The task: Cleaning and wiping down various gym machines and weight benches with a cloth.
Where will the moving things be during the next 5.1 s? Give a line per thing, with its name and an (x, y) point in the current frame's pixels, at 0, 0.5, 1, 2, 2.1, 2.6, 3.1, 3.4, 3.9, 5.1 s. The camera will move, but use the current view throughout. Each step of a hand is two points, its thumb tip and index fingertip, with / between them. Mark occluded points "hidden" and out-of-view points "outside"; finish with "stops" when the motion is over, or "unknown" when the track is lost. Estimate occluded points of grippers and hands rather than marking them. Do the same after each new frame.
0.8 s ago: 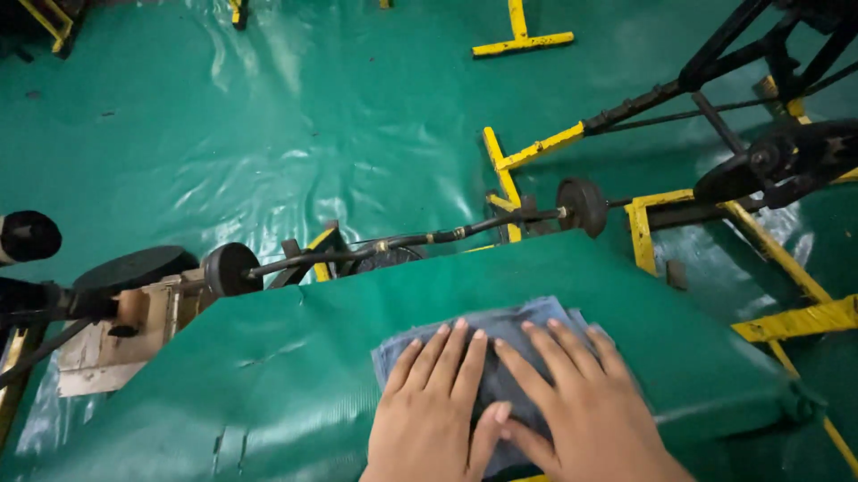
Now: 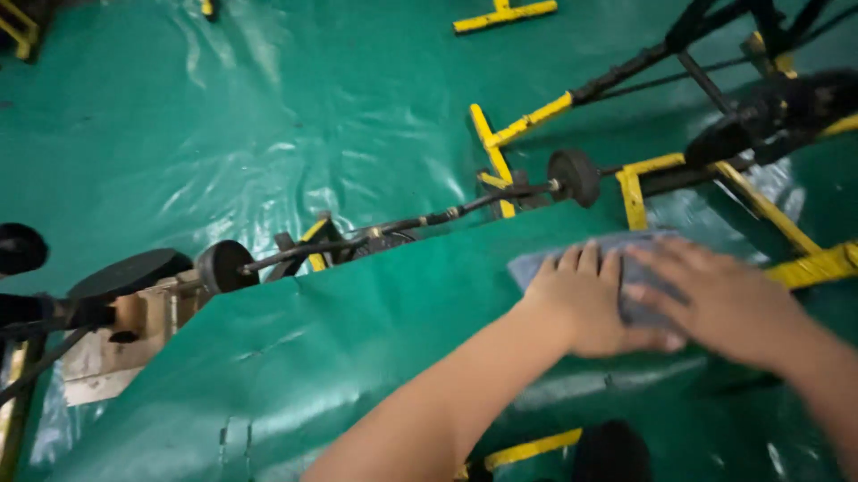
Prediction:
blue-grey cleaning cloth: (627, 277) (382, 299) (213, 341) (677, 311) (693, 309) (643, 285) (325, 386) (277, 401) (278, 388) (286, 356)
left hand: (674, 345)/(609, 245) (383, 339)/(348, 294) (195, 371)/(150, 344) (723, 376)/(649, 279) (755, 368)/(669, 274) (727, 327)/(632, 261) (306, 469)/(259, 386) (276, 450)/(248, 370) (261, 444)/(249, 361) (259, 395)/(248, 344)
right hand: (641, 308)/(624, 251) (388, 307)/(394, 269) (201, 363)/(216, 317) (712, 361)/(705, 288) (737, 347)/(714, 278) (675, 304)/(641, 253) (331, 438)/(321, 347) (278, 432)/(278, 371) (275, 412)/(286, 349) (289, 369)/(297, 322)

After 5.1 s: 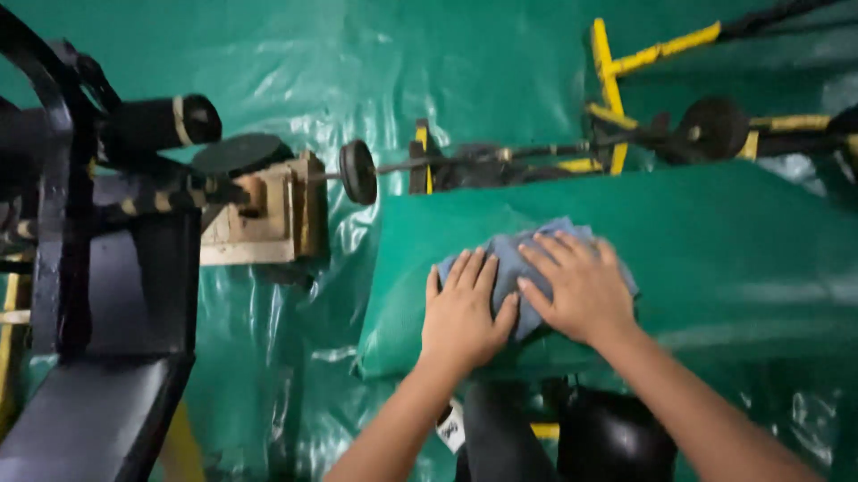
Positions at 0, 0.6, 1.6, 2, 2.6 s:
blue-grey cleaning cloth: (526, 274) (461, 230) (344, 158) (332, 49) (409, 17)
left hand: (514, 302)/(490, 259) (455, 233)/(432, 210) (317, 171)/(335, 138) (325, 48)/(322, 23) (416, 5)/outside
right hand: (525, 285)/(527, 247) (463, 231)/(463, 205) (355, 185)/(377, 160) (331, 68)/(347, 29) (412, 42)/outside

